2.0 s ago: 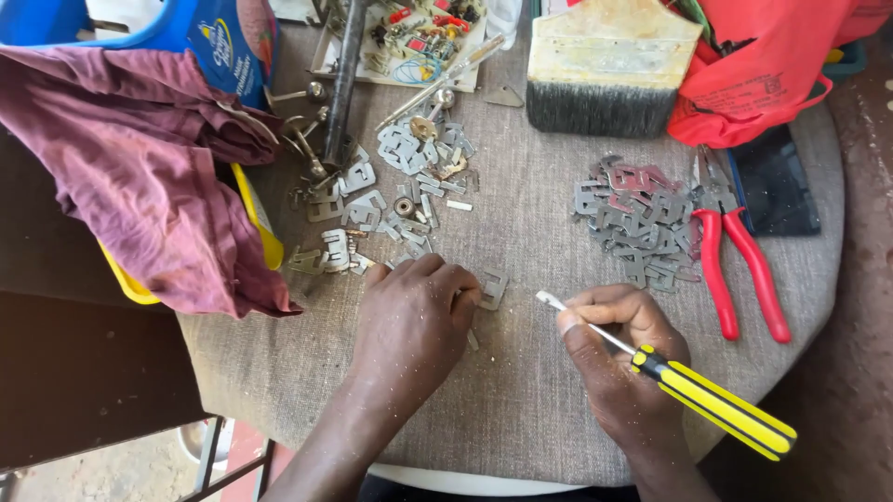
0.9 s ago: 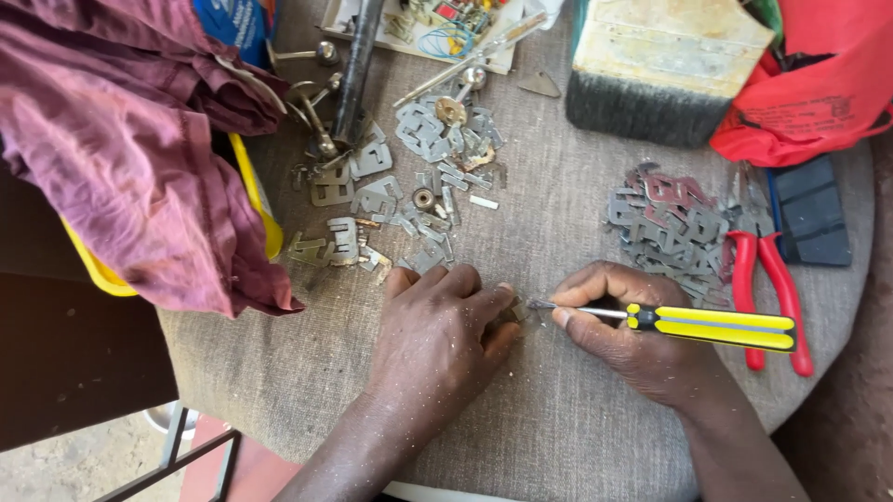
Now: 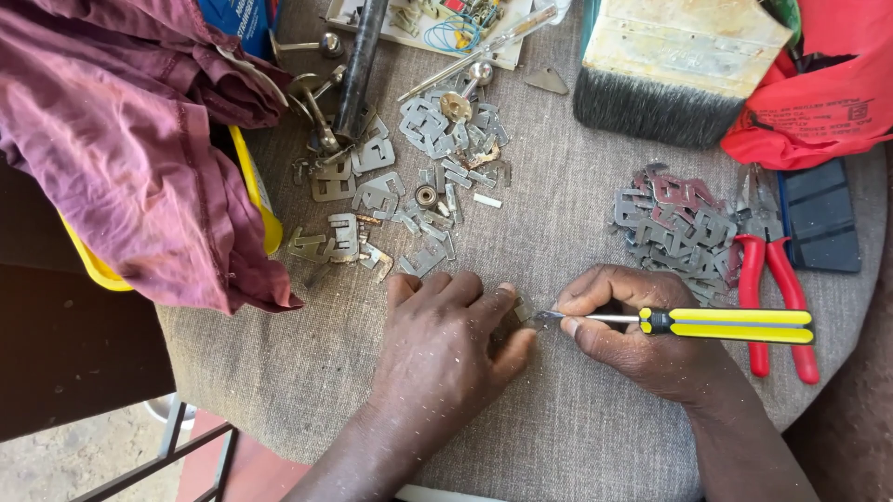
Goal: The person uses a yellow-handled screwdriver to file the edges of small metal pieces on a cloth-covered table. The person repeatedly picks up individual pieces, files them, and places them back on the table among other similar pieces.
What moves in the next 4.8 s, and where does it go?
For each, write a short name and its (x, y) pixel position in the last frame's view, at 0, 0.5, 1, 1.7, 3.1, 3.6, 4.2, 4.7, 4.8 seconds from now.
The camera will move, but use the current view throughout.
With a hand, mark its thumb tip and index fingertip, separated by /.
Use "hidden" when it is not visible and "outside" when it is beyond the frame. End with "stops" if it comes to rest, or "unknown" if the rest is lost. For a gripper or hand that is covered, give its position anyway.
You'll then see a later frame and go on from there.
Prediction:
yellow-handled screwdriver: (681, 322) (678, 320) (675, 324) (777, 387) (661, 406) (653, 395) (658, 392) (662, 418) (657, 418)
left hand: (531, 333)/(498, 327) (533, 338)/(514, 296) (533, 339)/(515, 299) (505, 329)/(511, 340) (546, 330)/(518, 333) (546, 330)/(522, 325) (541, 332)/(517, 326) stops
right hand: (565, 326)/(564, 321) (564, 330)/(561, 321) (561, 333)/(562, 324) (641, 310)/(648, 301) (568, 336)/(569, 335) (566, 329)/(575, 324) (562, 329)/(564, 327) (569, 346)/(575, 341) (565, 346)/(569, 342)

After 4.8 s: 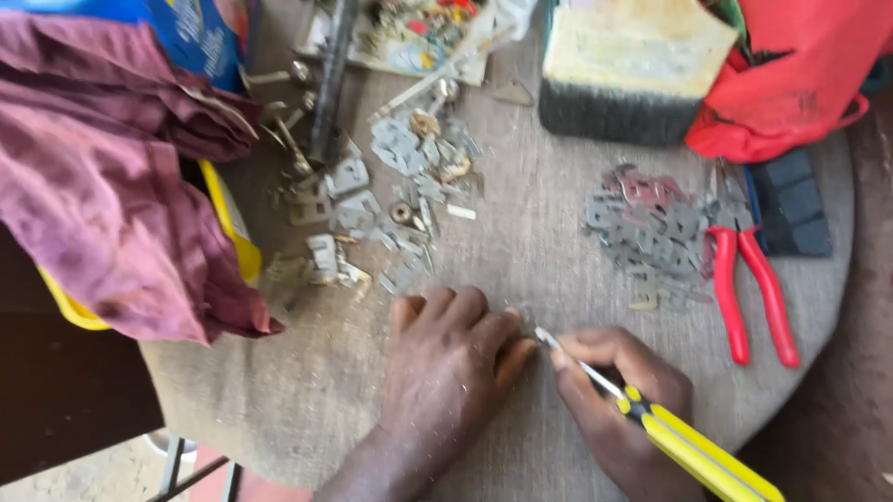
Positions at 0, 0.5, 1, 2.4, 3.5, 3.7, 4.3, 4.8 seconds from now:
yellow-handled screwdriver: (656, 421) (645, 399) (654, 428) (679, 415) (667, 397) (651, 386) (658, 402) (659, 395)
flat E-shaped metal piece: (520, 319) (521, 322) (519, 323) (519, 338) (514, 330) (516, 328) (524, 336) (525, 337)
left hand: (534, 342)/(511, 334) (530, 345)/(507, 339) (531, 344)/(506, 341) (518, 360)/(500, 358) (510, 339)/(489, 355) (504, 334)/(487, 359) (521, 344)/(504, 362) (518, 350)/(500, 369)
right hand: (561, 355)/(565, 351) (552, 334)/(557, 330) (557, 363)/(559, 358) (568, 360)/(575, 356) (556, 349)/(560, 348) (544, 339)/(548, 336) (553, 350)/(557, 349) (556, 348)/(556, 344)

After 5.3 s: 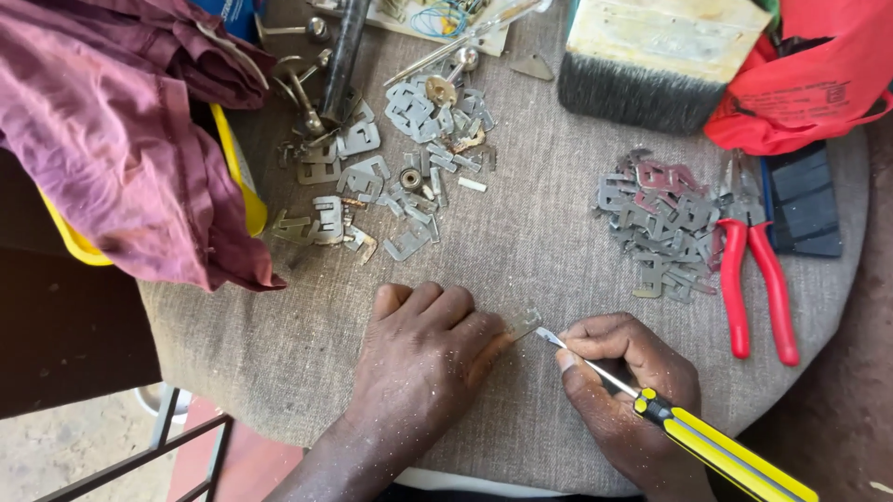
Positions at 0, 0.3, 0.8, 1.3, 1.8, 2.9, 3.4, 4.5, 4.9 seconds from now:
yellow-handled screwdriver: (675, 423) (656, 406) (650, 406) (654, 416) (674, 422) (705, 435) (662, 444) (657, 422) (658, 406)
left hand: (514, 335)/(483, 340) (504, 347)/(496, 351) (496, 338)/(484, 360) (503, 346)/(489, 364) (509, 342)/(488, 365) (531, 325)/(509, 320) (532, 321)/(519, 331) (517, 313)/(509, 331) (526, 318)/(506, 333)
right hand: (563, 355)/(572, 354) (549, 347)/(558, 345) (547, 342)/(553, 345) (555, 350)/(560, 348) (560, 347)/(564, 354) (591, 360)/(590, 353) (568, 368)/(575, 363) (565, 350)/(567, 347) (568, 342)/(567, 336)

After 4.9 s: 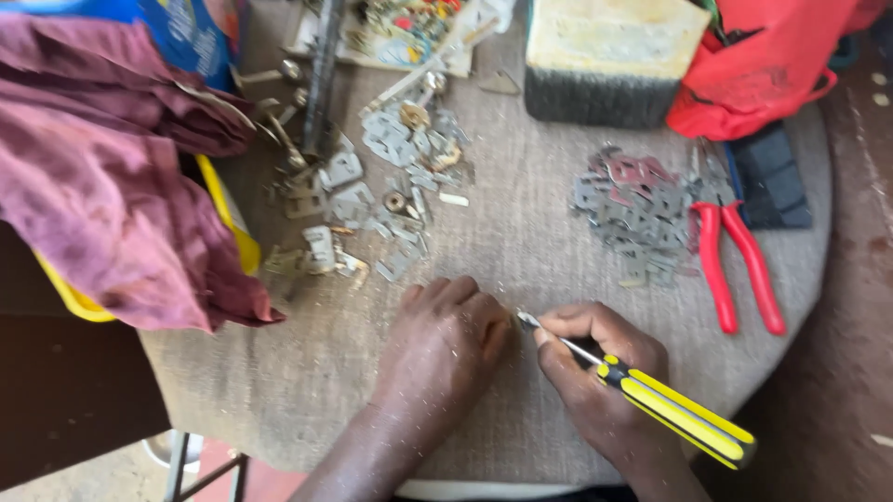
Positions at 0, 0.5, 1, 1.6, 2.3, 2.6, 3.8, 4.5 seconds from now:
yellow-handled screwdriver: (636, 386) (651, 416) (648, 413) (638, 387) (641, 380) (640, 375) (638, 349) (643, 416)
right hand: (547, 336)/(546, 330) (545, 359)/(550, 358) (548, 358)/(548, 353) (543, 336)/(542, 330) (541, 333)/(536, 326) (542, 333)/(539, 326) (538, 327)/(533, 323) (543, 354)/(550, 353)

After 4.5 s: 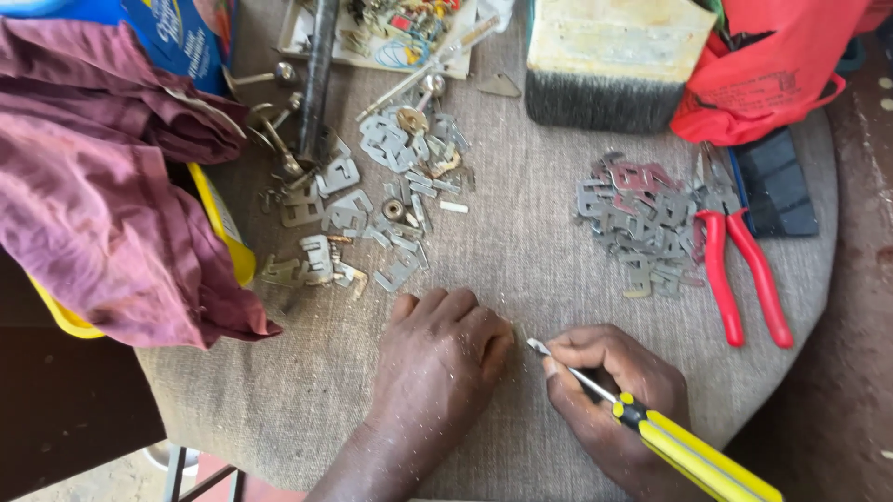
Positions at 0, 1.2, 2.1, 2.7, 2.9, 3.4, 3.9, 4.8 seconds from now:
yellow-handled screwdriver: (652, 428) (621, 439) (620, 417) (626, 434) (620, 415) (619, 420) (622, 421) (697, 473)
flat E-shaped metal piece: (516, 335) (509, 327) (512, 325) (509, 325) (507, 323) (502, 325) (506, 327) (490, 361)
left hand: (504, 329)/(494, 343) (497, 327)/(486, 343) (491, 327)/(483, 349) (495, 329)/(483, 347) (493, 322)/(486, 339) (486, 323)/(473, 341) (488, 329)/(476, 347) (503, 373)/(482, 366)
right hand: (549, 363)/(556, 362) (534, 360)/(544, 357) (536, 340)/(538, 340) (538, 356)/(543, 356) (527, 341)/(534, 340) (529, 347)/(531, 344) (533, 349)/(536, 345) (579, 389)/(575, 383)

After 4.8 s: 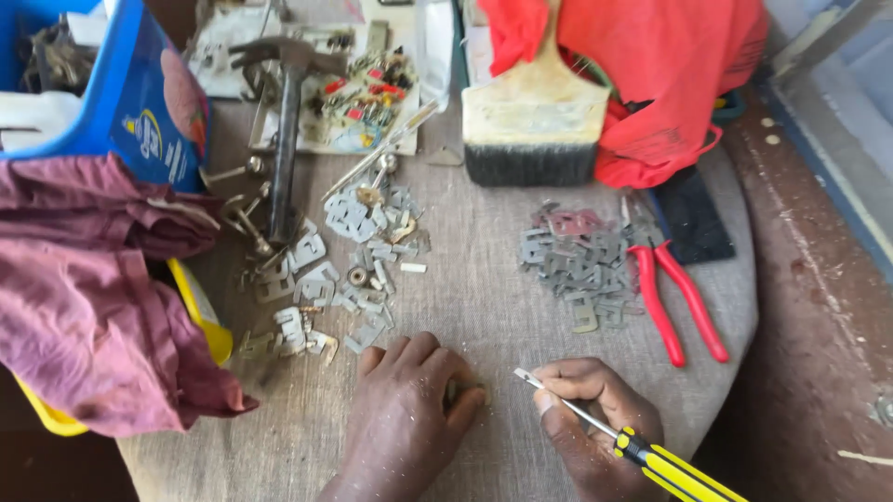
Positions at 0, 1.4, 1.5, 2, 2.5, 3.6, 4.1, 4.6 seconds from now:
yellow-handled screwdriver: (653, 460) (677, 436) (680, 440) (681, 437) (695, 435) (690, 428) (688, 425) (695, 423)
flat E-shaped metal piece: (467, 386) hidden hidden hidden (452, 314) (477, 334) stops
left hand: (480, 395)/(459, 391) (562, 431)/(514, 336) (510, 367)/(455, 293) (520, 378)/(456, 299) (430, 344)/(462, 300) (438, 366)/(488, 325) (539, 404)/(482, 320) (545, 399)/(500, 319)
right hand: (544, 398)/(541, 394) (578, 377)/(582, 371) (577, 381)/(576, 374) (578, 376)/(576, 370) (589, 376)/(590, 366) (582, 367)/(585, 366) (585, 370)/(586, 358) (592, 360)/(590, 359)

